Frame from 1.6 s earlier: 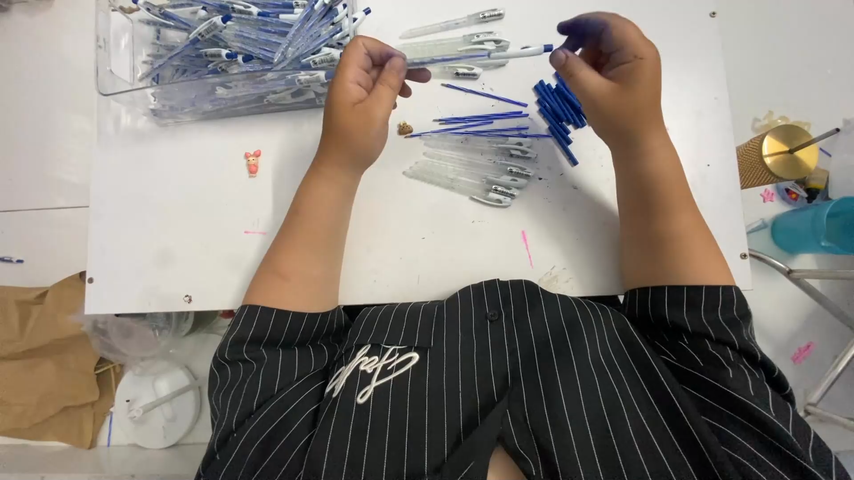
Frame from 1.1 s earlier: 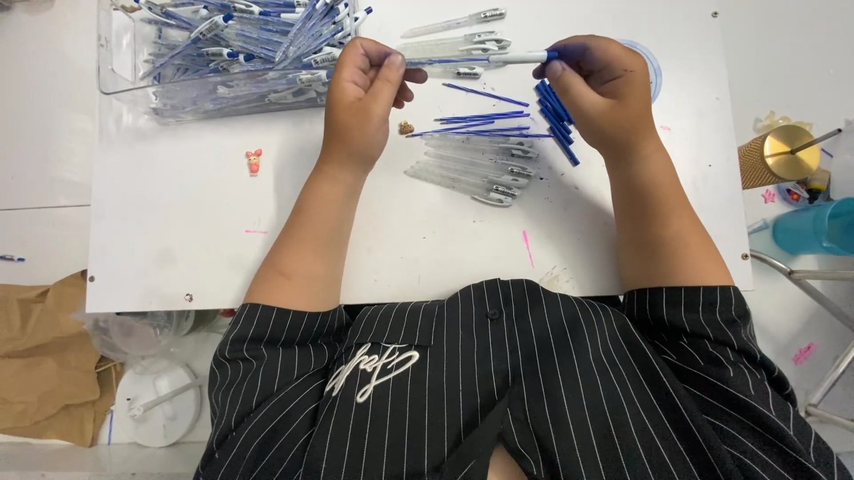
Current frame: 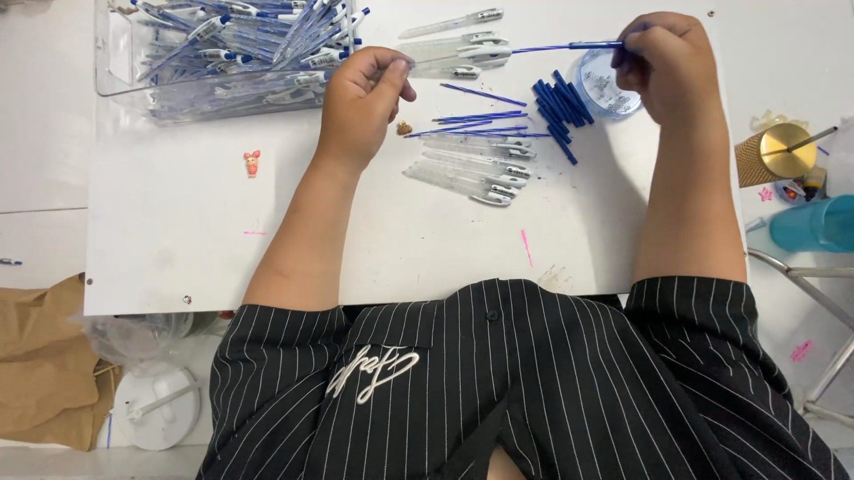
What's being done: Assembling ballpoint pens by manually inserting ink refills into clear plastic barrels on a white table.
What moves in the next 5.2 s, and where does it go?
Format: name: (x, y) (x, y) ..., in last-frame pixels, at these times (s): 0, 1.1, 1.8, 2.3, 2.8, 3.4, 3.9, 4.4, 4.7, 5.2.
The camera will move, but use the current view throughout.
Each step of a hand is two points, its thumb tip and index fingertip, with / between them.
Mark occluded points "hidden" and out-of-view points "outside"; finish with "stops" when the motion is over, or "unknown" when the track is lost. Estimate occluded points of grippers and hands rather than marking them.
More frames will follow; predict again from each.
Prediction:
clear pen barrel with white clip: (440, 60) (441, 69) (439, 64) (475, 144) (474, 145) (474, 145) (474, 145) hidden hidden hidden
clear pen barrel with white clip: hidden hidden hidden hidden hidden (343, 27) (315, 12) (456, 56) (468, 75) (471, 88)
blue pen plunger: hidden hidden hidden hidden hidden hidden hidden (548, 52) (544, 61) (545, 74)
thin blue ink refill: (534, 49) (530, 69) (492, 106) stops
left hand: (400, 65)/(410, 69) (405, 69)/(413, 73) (403, 69)/(412, 71) (453, 127)/(455, 124) (370, 64)/(377, 65) (281, 49)/(282, 62) (290, 20)/(297, 21) (382, 58)/(392, 55) (423, 86)/(431, 67) (436, 98)/(447, 94)
right hand: (633, 43)/(620, 57) (573, 71)/(567, 77) (529, 104)/(525, 62) (602, 47)/(603, 44) (614, 61)/(614, 53) (638, 39)/(635, 34) (632, 15)/(629, 5) (551, 55)/(541, 45) (548, 61)/(539, 70) (558, 61)/(571, 98)

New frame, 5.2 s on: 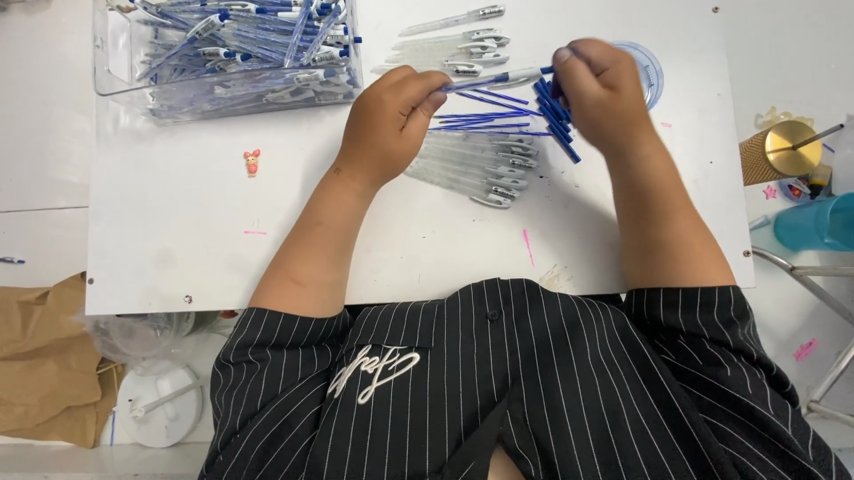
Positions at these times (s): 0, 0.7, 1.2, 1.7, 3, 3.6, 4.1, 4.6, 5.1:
clear pen barrel with white clip: (474, 84) (442, 57) (466, 86) (459, 87) (468, 94) (467, 96) (465, 89) (466, 87) (478, 141)
blue pen plunger: (548, 69) (564, 90) hidden hidden hidden hidden hidden hidden hidden
thin blue ink refill: hidden (444, 56) (473, 85) (494, 82) (488, 117) stops
left hand: (438, 94)/(449, 90) (411, 75)/(420, 66) (438, 99)/(451, 89) (436, 96)/(447, 80) (419, 90)/(465, 88) (425, 84)/(464, 88) (405, 81)/(455, 81) (413, 80)/(453, 79) (426, 146)/(459, 141)
right hand: (561, 57)/(574, 94) (594, 92)/(592, 95) (547, 73)/(534, 61) (549, 71)/(544, 78) (526, 73)/(505, 102) (519, 86)/(510, 110) (536, 80)/(529, 89) (544, 83)/(539, 101) (618, 69)/(619, 65)

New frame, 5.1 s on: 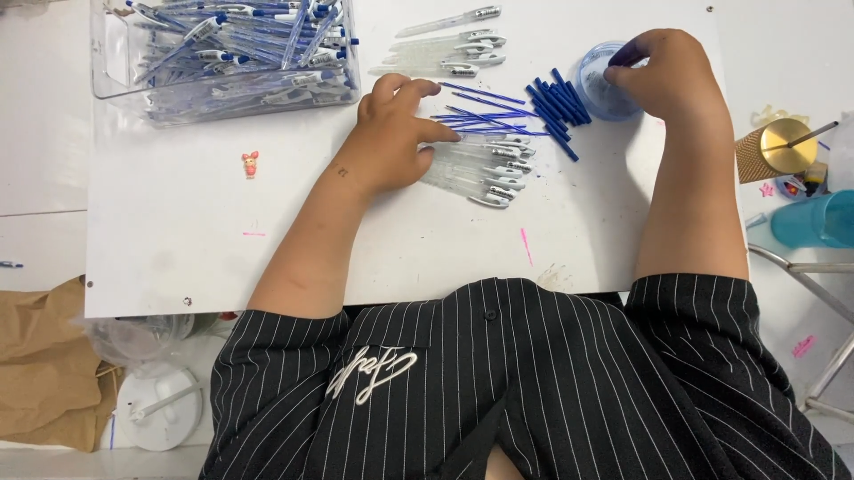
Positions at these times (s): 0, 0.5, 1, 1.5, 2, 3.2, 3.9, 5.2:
clear pen barrel with white clip: hidden hidden (264, 16) (470, 57) (477, 70) (453, 57) (443, 54) (447, 76)
blue pen plunger: hidden hidden hidden (549, 41) (554, 53) (554, 103) hidden hidden
thin blue ink refill: hidden hidden hidden hidden hidden (495, 48) (544, 50) hidden
left hand: (422, 148)/(455, 142) (286, 38)/(276, 54) (255, 30)/(257, 36) (405, 68)/(408, 70) (418, 79)/(419, 86) (398, 65)/(402, 68) (385, 54)/(388, 57) (412, 79)/(412, 83)
right hand: (612, 71)/(613, 67) (650, 30)/(654, 38) (678, 13)/(669, 9) (561, 44)/(560, 36) (563, 43)/(559, 52) (578, 95)/(589, 99) (591, 55)/(582, 59) (575, 50)/(568, 54)

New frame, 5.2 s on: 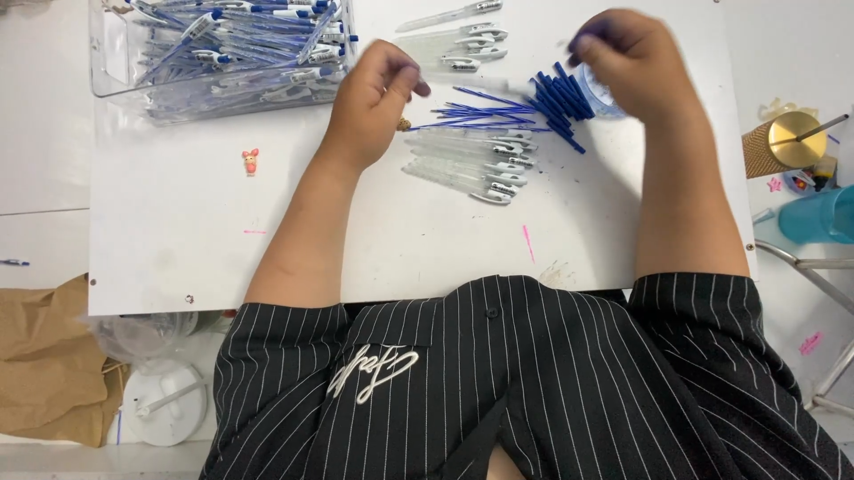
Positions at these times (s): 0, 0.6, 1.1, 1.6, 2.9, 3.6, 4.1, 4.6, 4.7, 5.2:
clear pen barrel with white clip: hidden hidden hidden (333, 5) (483, 68) (446, 48) (442, 39) (452, 59) (453, 61) (442, 39)
blue pen plunger: hidden hidden hidden hidden (563, 53) (623, 29) (583, 68) hidden hidden hidden
thin blue ink refill: hidden hidden hidden hidden hidden (552, 35) (549, 13) (545, 51) (545, 58) (551, 63)
left hand: (412, 75)/(412, 78) (407, 93)/(410, 79) (293, 49)/(293, 62) (305, 19)/(312, 10) (415, 73)/(419, 85) (380, 51)/(384, 61) (370, 43)/(376, 55) (392, 56)/(396, 67) (390, 58)/(397, 66) (370, 45)/(377, 56)
right hand: (579, 43)/(571, 47) (605, 75)/(604, 63) (641, 14)/(641, 28) outside/(629, 1) (573, 40)/(577, 68) (654, 13)/(674, 39) (609, 54)/(609, 69) (591, 51)/(578, 38) (590, 52)/(583, 55) (600, 55)/(592, 60)

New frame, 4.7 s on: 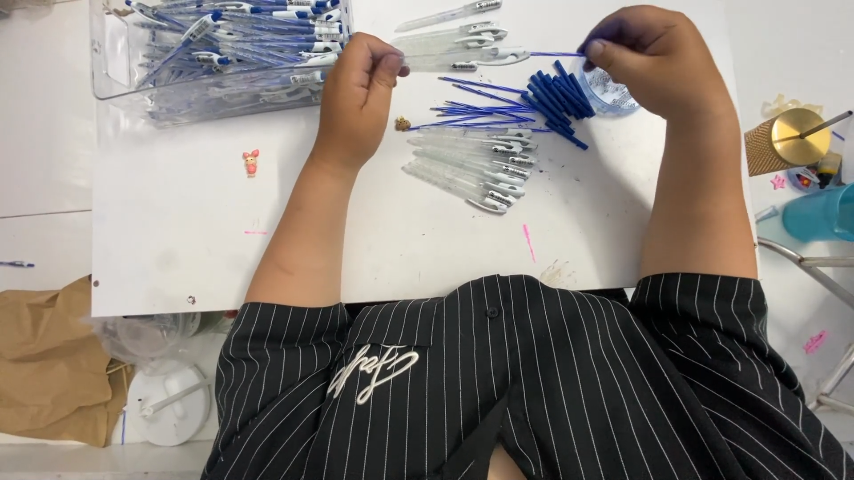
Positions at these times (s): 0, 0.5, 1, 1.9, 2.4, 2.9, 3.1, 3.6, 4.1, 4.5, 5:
clear pen barrel with white clip: (454, 59) (443, 37) (463, 70) (467, 139) hidden hidden hidden hidden hidden hidden hidden
clear pen barrel with white clip: hidden hidden hidden hidden hidden hidden (425, 59) (476, 125) (440, 88) (438, 94) (468, 116)
blue pen plunger: hidden hidden hidden hidden hidden hidden hidden hidden (569, 50) (568, 91) hidden
left hand: (391, 56)/(398, 64) (371, 44)/(378, 55) (400, 62)/(405, 71) (420, 140)/(429, 124) (314, 49)/(318, 26) unknown
right hand: (592, 49)/(585, 51) (602, 52)/(595, 57) (545, 71)/(537, 64) (622, 53)/(610, 42) (624, 40)/(616, 35) (615, 18)/(606, 9) (544, 56)/(537, 33) (520, 106)/(515, 119) (614, 42)/(595, 59) (581, 102)/(592, 100) (509, 125)/(506, 110)

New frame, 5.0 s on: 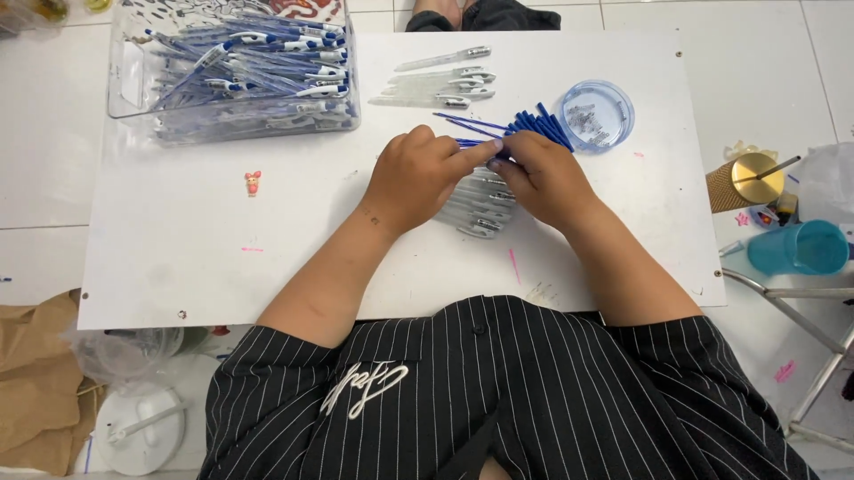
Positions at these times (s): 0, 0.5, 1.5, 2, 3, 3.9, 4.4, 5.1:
clear pen barrel with white clip: (460, 155) (434, 143) (420, 125) (430, 136) (465, 164) hidden hidden hidden
clear pen barrel with white clip: hidden hidden hidden hidden hidden (372, 90) (439, 152) (438, 157)
left hand: (463, 163)/(490, 143) (453, 151)/(468, 157) (396, 130)/(461, 115) (421, 129)/(456, 137) (459, 173)/(460, 155) (382, 101)/(359, 85) (472, 157)/(490, 138) (455, 144)/(497, 130)
right hand: (498, 164)/(495, 150) (492, 169)/(485, 155) (545, 114)/(528, 110) (488, 156)/(491, 128) (586, 105)/(591, 107) (553, 105)/(587, 59) (499, 159)/(496, 150) (542, 130)/(530, 147)

